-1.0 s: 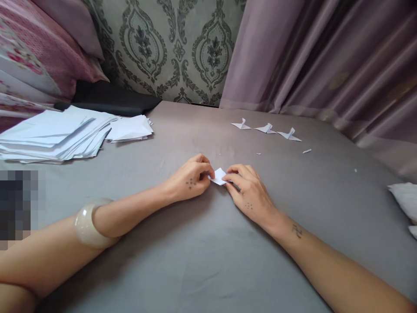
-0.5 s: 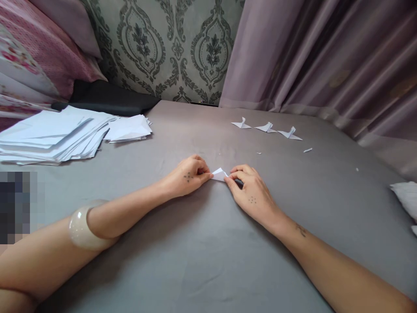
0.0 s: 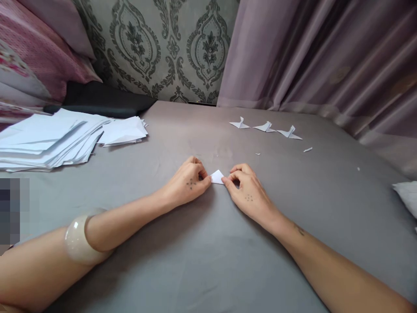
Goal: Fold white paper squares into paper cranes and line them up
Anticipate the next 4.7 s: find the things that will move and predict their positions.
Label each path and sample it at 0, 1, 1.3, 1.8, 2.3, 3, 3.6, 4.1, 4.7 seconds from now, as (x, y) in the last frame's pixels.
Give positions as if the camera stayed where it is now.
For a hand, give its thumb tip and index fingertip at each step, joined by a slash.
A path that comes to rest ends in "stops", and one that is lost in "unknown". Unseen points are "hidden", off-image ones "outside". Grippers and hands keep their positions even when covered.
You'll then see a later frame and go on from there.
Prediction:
left hand: (210, 178)/(206, 184) (206, 177)/(203, 179) (205, 177)/(209, 178) (202, 190)/(200, 195) (208, 183)/(209, 184) (219, 181)/(217, 174) (219, 180)/(220, 176) (230, 191)/(219, 173) (230, 187)/(218, 173)
right hand: (225, 179)/(229, 187) (227, 181)/(230, 182) (228, 182)/(221, 182) (233, 191)/(224, 193) (242, 180)/(236, 176) (226, 185)/(230, 169) (225, 188)/(228, 170) (226, 183)/(230, 179) (231, 182)/(224, 180)

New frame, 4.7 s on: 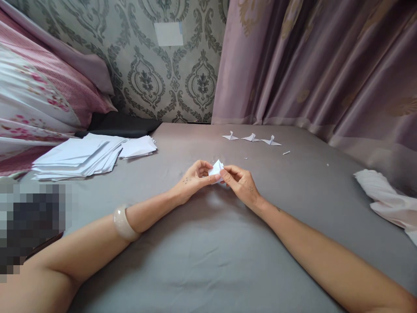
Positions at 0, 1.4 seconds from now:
white paper square: (217, 170) (209, 165)
left hand: (221, 175)/(213, 169) (208, 169)/(203, 167)
right hand: (221, 172)/(218, 174) (232, 164)/(233, 156)

